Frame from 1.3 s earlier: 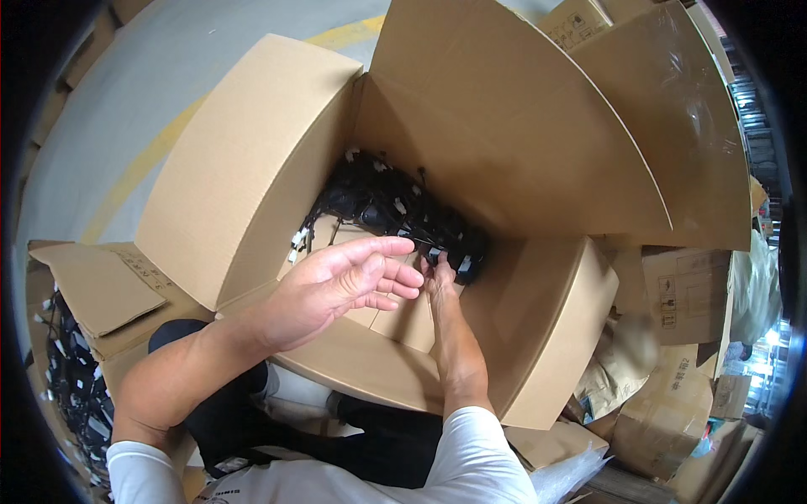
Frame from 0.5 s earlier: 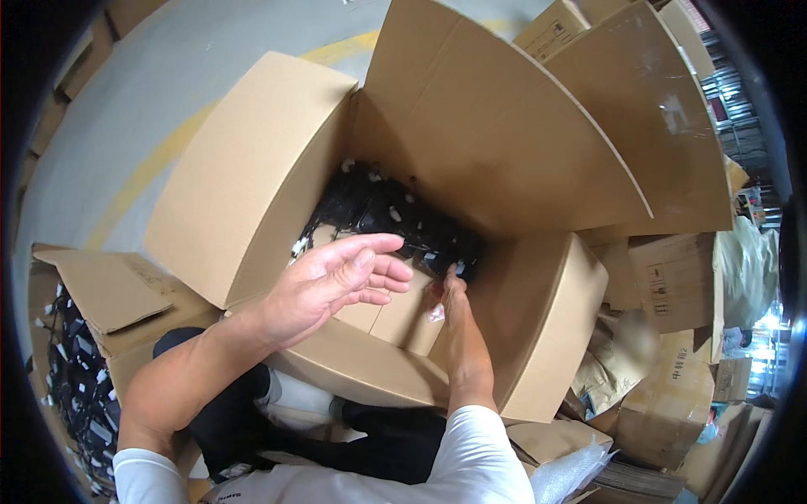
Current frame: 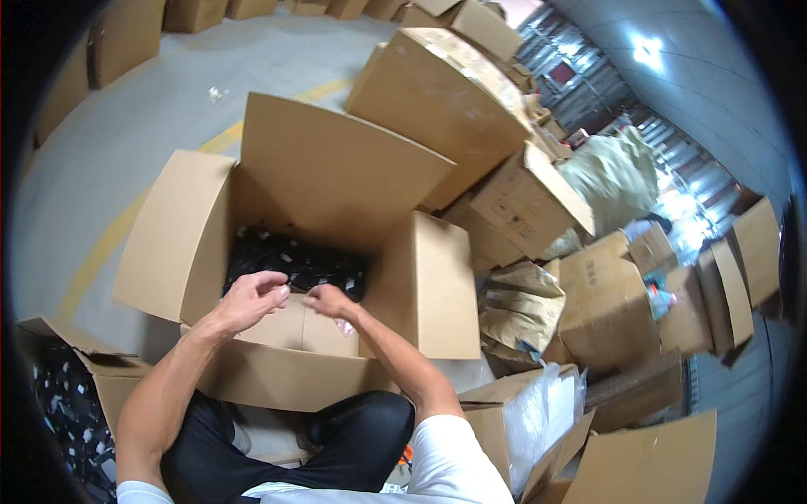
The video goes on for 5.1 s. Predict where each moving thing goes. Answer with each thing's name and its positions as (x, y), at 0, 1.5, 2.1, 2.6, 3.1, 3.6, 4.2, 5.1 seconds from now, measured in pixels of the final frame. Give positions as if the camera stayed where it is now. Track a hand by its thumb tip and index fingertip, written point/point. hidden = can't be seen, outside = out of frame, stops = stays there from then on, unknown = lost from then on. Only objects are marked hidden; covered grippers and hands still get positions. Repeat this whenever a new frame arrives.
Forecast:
black display unit with cables: hidden hidden hidden (128, 468) (133, 483) hidden (194, 362) (223, 457)
black display unit with cables: hidden hidden hidden hidden hidden hidden (113, 426) outside
left hand: (287, 289)/(285, 281) (287, 306)/(281, 300) (105, 298)/(103, 273) (96, 437)/(81, 425) (136, 479)/(114, 454) unknown
right hand: (302, 301)/(309, 301) (269, 449)/(268, 441) (248, 412)/(245, 391) (262, 406)/(259, 386) (266, 412)/(263, 391) (136, 476)/(102, 413) (217, 400)/(202, 350) (250, 457)/(221, 449)

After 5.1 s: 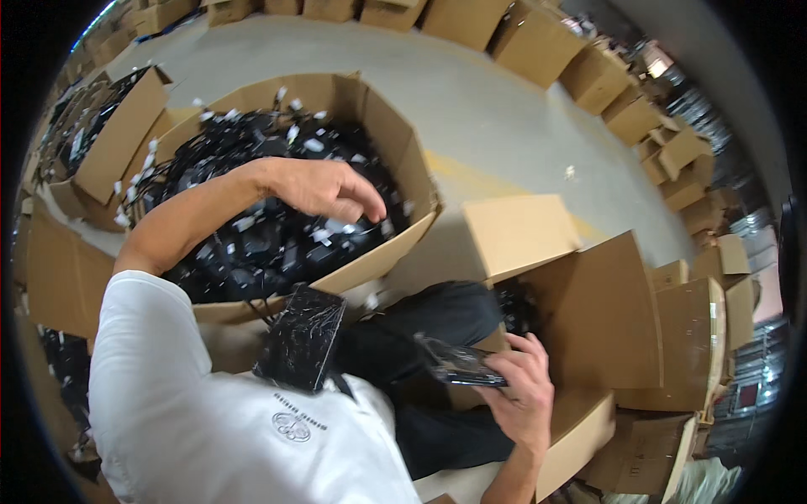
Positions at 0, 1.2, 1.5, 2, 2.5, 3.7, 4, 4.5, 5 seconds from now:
black display unit with cables: (460, 362) (463, 395) (503, 373) (648, 339) (654, 360) (504, 396) stops
black display unit with cables: (300, 338) (370, 340) (546, 293) (627, 341) (646, 362) (519, 390) stops
left hand: (363, 230)/(375, 212) (356, 330)/(360, 301) (521, 248)/(512, 246) (621, 342)/(631, 287) (657, 359)/(666, 324) (491, 400)/(493, 393) (491, 395)/(493, 374) (495, 201)/(492, 186) (348, 203)/(340, 177)
right hand: (478, 383)/(490, 361) (465, 415)/(481, 394) (488, 388)/(515, 361) (634, 370)/(664, 360) (660, 387)/(655, 373) (563, 383)/(571, 378) (558, 383)/(565, 381) (552, 388)/(558, 386) (549, 359)/(554, 355)

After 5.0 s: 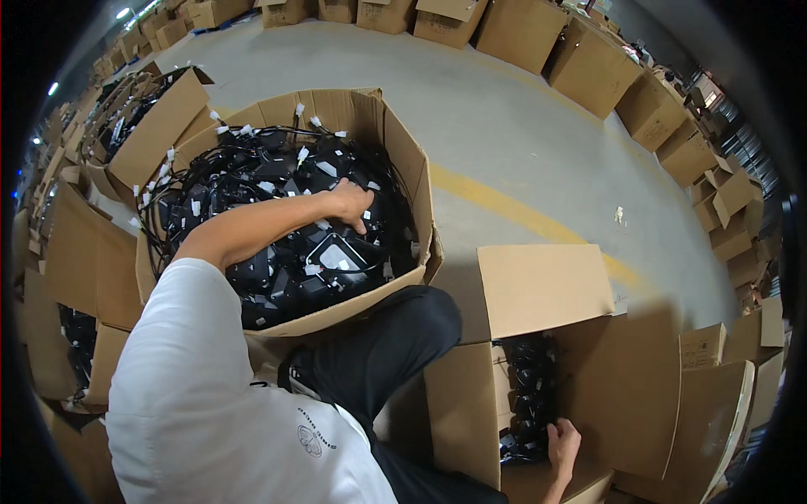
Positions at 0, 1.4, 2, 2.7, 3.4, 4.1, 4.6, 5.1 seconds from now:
black display unit with cables: (353, 217) (581, 355) (607, 420) (623, 434) (485, 411) (477, 431) (500, 439) hidden
black display unit with cables: hidden (452, 205) (622, 430) (614, 436) (488, 409) (479, 429) (498, 436) hidden
left hand: (361, 230)/(357, 202) (404, 172)/(437, 154) (622, 379)/(631, 368) (604, 436)/(635, 403) (496, 415)/(495, 407) (491, 427)/(493, 427) (529, 429)/(532, 422) (297, 239)/(293, 198)
right hand: (552, 427)/(559, 423) (614, 359)/(598, 333) (597, 406)/(588, 390) (627, 441)/(653, 431) (533, 451)/(530, 448) (547, 446)/(562, 436) (536, 450)/(546, 446) (529, 437)/(538, 429)

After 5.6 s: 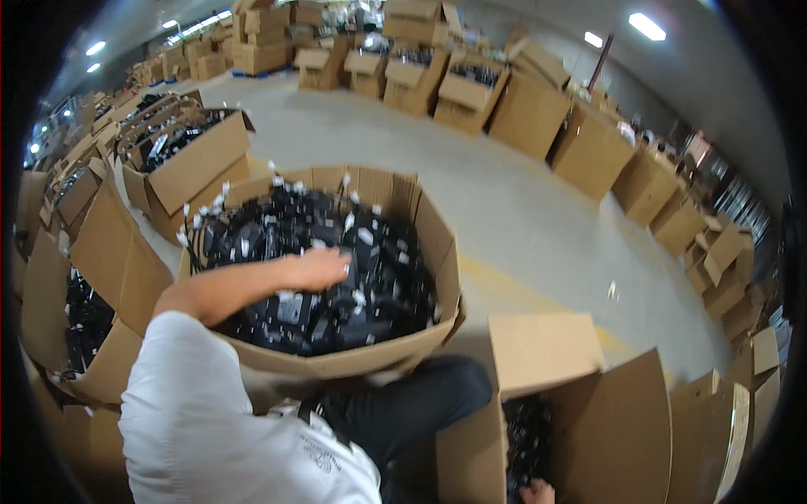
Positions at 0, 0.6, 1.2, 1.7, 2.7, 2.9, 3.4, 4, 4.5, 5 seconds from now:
black display unit with cables: (338, 271) (403, 214) (561, 329) (559, 370) (595, 407) (618, 444) (632, 503) (630, 500) (556, 453) (519, 466)
black display unit with cables: hidden (353, 300) (353, 300) (369, 319) (606, 429) (638, 464) outside outside (561, 453) (524, 466)
left hand: (331, 281)/(331, 277) (380, 195)/(383, 195) (380, 267)/(371, 272) (361, 330)/(393, 320) (509, 389)/(520, 338) (527, 425)/(549, 370) (528, 473)/(561, 445) (568, 483)/(577, 459) (528, 447)/(530, 440) (486, 460)/(486, 459)
right hand: (527, 483)/(529, 483) (487, 368)/(512, 337) (585, 356)/(577, 346) (566, 388)/(566, 377) (533, 395)/(567, 383) (543, 428)/(576, 414) (623, 470)/(635, 454) (632, 465)/(624, 433) (538, 503)/(541, 494) (523, 497)/(520, 494)

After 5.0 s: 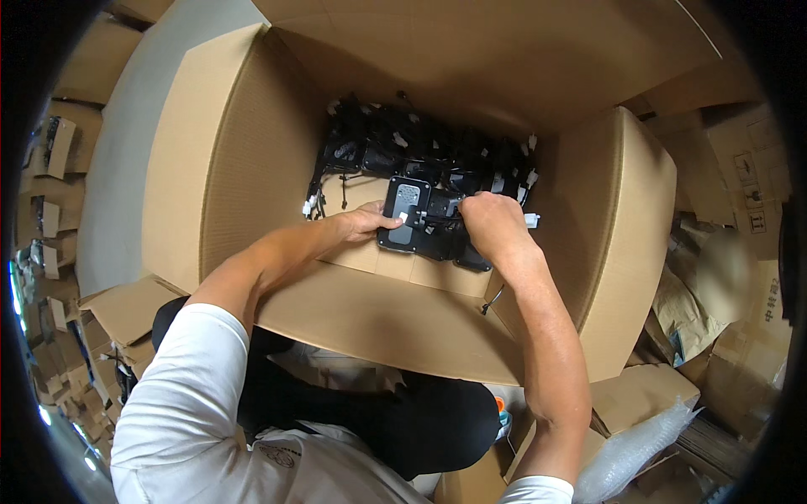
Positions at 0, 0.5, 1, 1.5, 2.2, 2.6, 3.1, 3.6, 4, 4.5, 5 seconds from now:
black display unit with cables: (405, 218) (410, 224) (377, 244) stops
black display unit with cables: (405, 214) (410, 220) (376, 239) stops
black display unit with cables: hidden hidden hidden (170, 366) (105, 400) (88, 276) (191, 241) (196, 252) (165, 261) hidden (238, 475)
black display unit with cables: hidden hidden hidden hidden hidden hidden hidden (143, 297) (87, 339) (113, 236) (275, 420)
left hand: (403, 222)/(409, 213) (409, 231)/(401, 222) (157, 226)/(174, 174) (174, 372)/(160, 355) (101, 409)/(101, 386) (158, 324)/(159, 327) (138, 312)/(137, 308) (140, 302)/(138, 298) (74, 343)/(79, 339) (80, 227)/(100, 211) (158, 361)/(214, 327)
right hand: (478, 221)/(472, 220) (479, 214)/(475, 214) (493, 203)/(480, 178) (452, 196)/(446, 168) (114, 396)/(99, 335) (71, 303)/(95, 267) (180, 266)/(215, 219) (193, 287)/(206, 214) (185, 283)/(146, 228) unknown

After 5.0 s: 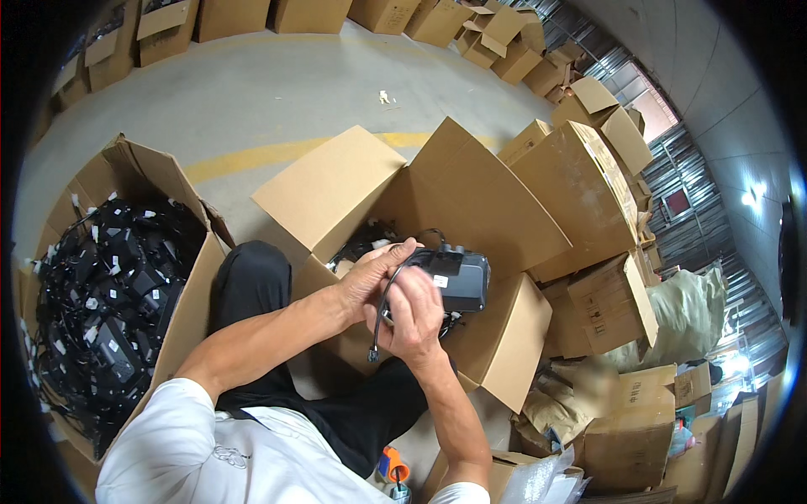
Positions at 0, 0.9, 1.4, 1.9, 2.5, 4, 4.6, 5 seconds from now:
black display unit with cables: (451, 280) (437, 236) (432, 245) (444, 214) (349, 285) (345, 290) hidden hidden
black display unit with cables: (441, 285) (426, 232) (436, 237) (446, 217) (349, 287) (345, 293) hidden hidden
left hand: (409, 238)/(424, 250) (412, 250)/(431, 249) (427, 258)/(424, 235) (450, 223)/(452, 215) (353, 289)/(341, 284) (357, 280)/(349, 276) (90, 283)/(82, 287) (101, 328)/(87, 305)
right hand: (376, 300)/(386, 282) (476, 265)/(459, 243) (502, 276)/(512, 256) (434, 275)/(426, 251) (387, 302)/(387, 299) (403, 302)/(401, 303) (404, 294)/(405, 290) (341, 272)/(333, 260)

